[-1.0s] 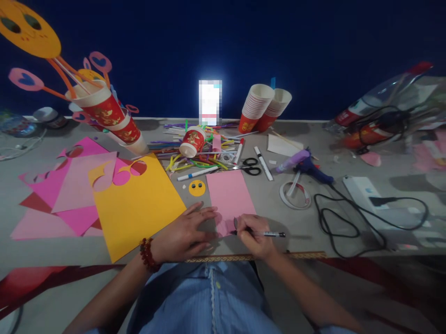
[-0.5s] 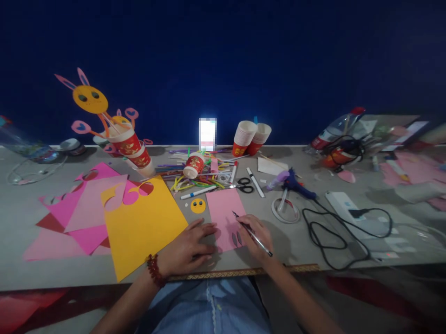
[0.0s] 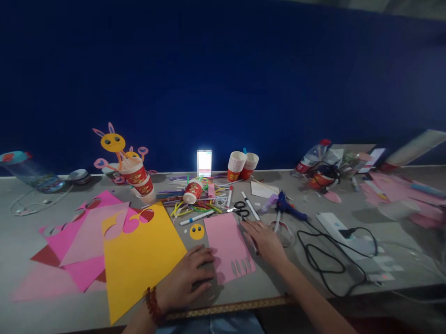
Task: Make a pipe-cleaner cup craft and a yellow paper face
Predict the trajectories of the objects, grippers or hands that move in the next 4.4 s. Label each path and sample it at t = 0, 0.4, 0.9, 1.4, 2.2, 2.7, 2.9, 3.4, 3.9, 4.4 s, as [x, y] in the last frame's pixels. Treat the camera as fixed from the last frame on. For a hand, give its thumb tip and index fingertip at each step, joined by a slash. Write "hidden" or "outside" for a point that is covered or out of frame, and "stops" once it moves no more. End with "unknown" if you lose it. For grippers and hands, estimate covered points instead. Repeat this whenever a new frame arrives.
black marker pen: [251, 238] [260, 238] [260, 237] [258, 235] [259, 233] [253, 236] [254, 238] [253, 242] [244, 198] [233, 201]
white marker with blue tip: [197, 217] [197, 217] [197, 217] [197, 217] [197, 217] [197, 217] [197, 217] [197, 217] [201, 215] [232, 219]
left hand: [208, 282]/[218, 276] [185, 228]/[188, 230] [208, 214]/[207, 219] [216, 214]/[214, 215] [231, 226]/[230, 227] [230, 235]/[224, 239] [231, 237]/[225, 242] [233, 247]/[228, 249] [189, 220]/[188, 219] [209, 230]/[208, 230]
right hand: [250, 233]/[241, 225] [253, 234]/[245, 225] [254, 233]/[247, 227] [249, 231]/[243, 227] [248, 228]/[242, 228] [242, 231]/[238, 235] [243, 232]/[238, 236] [239, 238]/[235, 241] [251, 204]/[240, 198] [219, 226]/[216, 229]

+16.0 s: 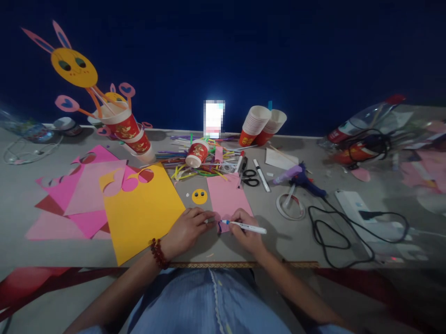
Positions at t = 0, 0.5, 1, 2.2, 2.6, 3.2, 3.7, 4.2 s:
right hand: [233, 223]/[233, 227] [235, 225]/[237, 230] [234, 224]/[236, 229] [235, 228]/[238, 233] [236, 228]/[239, 234] [234, 224]/[235, 229] stops

